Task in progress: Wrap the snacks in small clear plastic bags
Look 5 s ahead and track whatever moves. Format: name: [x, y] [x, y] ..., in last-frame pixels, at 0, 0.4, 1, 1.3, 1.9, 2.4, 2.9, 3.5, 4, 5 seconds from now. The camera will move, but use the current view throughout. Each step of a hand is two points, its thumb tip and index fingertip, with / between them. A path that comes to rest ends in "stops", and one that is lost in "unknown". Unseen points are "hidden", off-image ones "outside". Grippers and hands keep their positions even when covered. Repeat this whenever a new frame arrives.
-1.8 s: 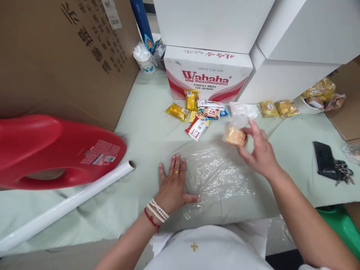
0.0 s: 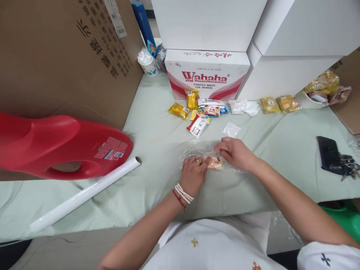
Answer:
orange snack packet: [213, 163] [209, 161] [208, 161] [214, 160] [213, 157] [300, 119] [290, 118] stops
clear plastic wrap sheet: [211, 157] [211, 162] [214, 161] [216, 159] [213, 156] [300, 119] [290, 118] stops
clear plastic wrap sheet: [232, 130] [232, 130] [232, 130] [232, 130] [232, 130] [232, 130] [232, 130] [209, 159] [201, 166] [198, 175]
left hand: [206, 165]/[209, 160] [189, 166]/[196, 168] [205, 165]/[206, 162] [210, 160]/[211, 161] [216, 163]/[214, 160] [192, 180]/[190, 177] [184, 188]/[184, 187] [214, 169]/[200, 156] [192, 161]/[189, 161] [204, 186]/[200, 191]
right hand: [220, 151]/[215, 155] [216, 171]/[204, 170] [212, 171]/[207, 176] [226, 159]/[226, 151] [215, 168]/[213, 154] [306, 116]/[306, 119] [248, 126]/[251, 124] [220, 154]/[217, 152] [217, 165]/[216, 165] [235, 170]/[230, 174]

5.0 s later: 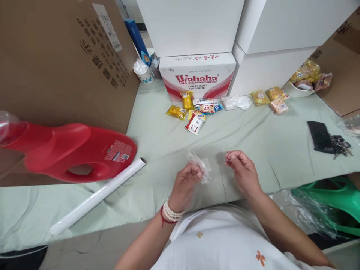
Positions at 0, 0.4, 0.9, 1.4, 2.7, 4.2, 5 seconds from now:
clear plastic wrap sheet: [200, 167] [209, 165] [208, 163] [217, 160] [208, 145] [204, 156] [209, 162]
left hand: [205, 172]/[202, 178] [205, 177]/[201, 182] [179, 156]/[177, 161] [179, 175]/[177, 176] [198, 153]/[209, 159] [176, 153]/[169, 153] [199, 183]/[195, 154]
right hand: [231, 156]/[228, 161] [225, 164]/[223, 167] [231, 153]/[235, 157] [240, 148]/[244, 153] [232, 151]/[224, 156] [233, 150]/[235, 151] [208, 124]/[196, 119]

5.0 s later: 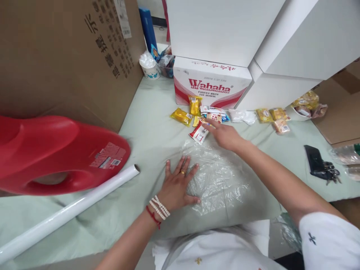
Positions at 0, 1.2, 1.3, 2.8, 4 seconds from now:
clear plastic wrap sheet: [214, 177] [215, 175] [214, 173] [214, 172] [222, 171]
red and white snack packet: [200, 133] [200, 133] [200, 133] [212, 172] [220, 171]
left hand: [200, 200]/[198, 166] [186, 203]/[194, 192] [187, 194]/[191, 191] [185, 167]/[188, 177] [214, 170]/[216, 162]
right hand: [217, 136]/[205, 129] [241, 198]/[235, 199] [241, 194]/[235, 195] [220, 181]/[206, 180] [231, 167]/[233, 163]

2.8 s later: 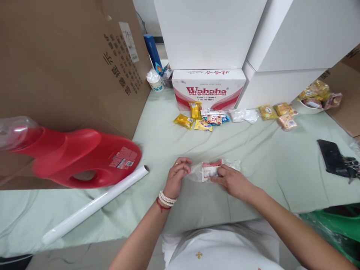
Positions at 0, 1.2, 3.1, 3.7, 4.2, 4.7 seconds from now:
clear plastic wrap sheet: [213, 170] [223, 169] [274, 124] stops
red and white snack packet: [211, 171] [221, 169] [274, 124] stops
clear plastic wrap sheet: hidden hidden [252, 111] [251, 133] [238, 158] [249, 172]
folded clear plastic wrap: hidden hidden hidden [241, 136] [219, 152] [227, 128]
left hand: [185, 166]/[188, 175] [214, 169]/[216, 161] unknown
right hand: [219, 179]/[207, 179] [231, 166]/[233, 161] [255, 113]/[253, 116] [253, 133]/[256, 135] [243, 157]/[245, 159] [255, 169]/[253, 171]

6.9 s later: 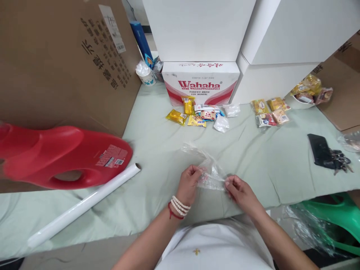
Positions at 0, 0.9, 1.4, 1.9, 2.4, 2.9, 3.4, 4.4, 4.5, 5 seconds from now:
clear plastic wrap sheet: [207, 169] [207, 175] [210, 174] [210, 177] [213, 173] [212, 167] [214, 166] [214, 169] [213, 173] [212, 163]
left hand: [205, 169]/[201, 172] [200, 182]/[208, 172] [198, 177]/[211, 174] [213, 158]/[211, 158] [215, 169]/[218, 169] [209, 174]/[216, 176] [220, 185]/[221, 184] [202, 171]/[200, 176] [190, 172]/[188, 176] [193, 156]/[185, 150]
right hand: [227, 178]/[228, 182] [219, 169]/[219, 173] [230, 157]/[229, 160] [220, 151]/[220, 153] [222, 150]/[224, 153] [235, 169]/[235, 174] [230, 177]/[230, 181] [233, 173]/[234, 177] [238, 172]/[239, 176] [222, 152]/[226, 145]

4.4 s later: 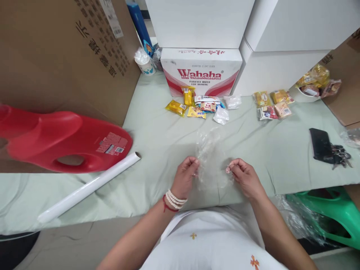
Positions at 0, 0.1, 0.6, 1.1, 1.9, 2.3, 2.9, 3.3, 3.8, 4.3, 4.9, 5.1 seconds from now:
clear plastic wrap sheet: [211, 160] [210, 164] [209, 155] [206, 155] [200, 161] [204, 166] [206, 166] [208, 172] [208, 174] [206, 172] [202, 169] [201, 159]
folded clear plastic wrap: [221, 116] [221, 116] [221, 116] [221, 116] [221, 116] [221, 116] [217, 128] stops
yellow snack packet with blue label: [196, 113] [196, 113] [196, 113] [196, 113] [193, 119] [212, 107] [222, 103] [239, 103] [216, 116] [208, 150] [205, 163] [205, 163]
red snack packet with picture: [208, 106] [208, 106] [208, 106] [208, 106] [208, 106] [209, 116] [213, 105] [213, 117] [214, 118] [202, 153] [196, 166] [196, 166]
left hand: [199, 161]/[197, 166] [187, 162]/[185, 166] [190, 146]/[182, 141] [176, 145]/[170, 141] [192, 165]/[192, 152] [190, 165]/[191, 153] [190, 165]/[191, 154] [190, 173]/[191, 159] [188, 174]/[190, 161] [190, 174]/[190, 159] [175, 198]/[181, 196] [172, 179]/[177, 180]
right hand: [229, 164]/[230, 168] [234, 163]/[235, 168] [219, 144]/[225, 137] [231, 141]/[232, 147] [195, 126]/[195, 118] [214, 116]/[208, 106] [217, 113]/[220, 105] [231, 102]/[236, 102] [217, 124]/[216, 116] [211, 156]/[208, 149] [226, 192]/[219, 187] [227, 173]/[224, 176]

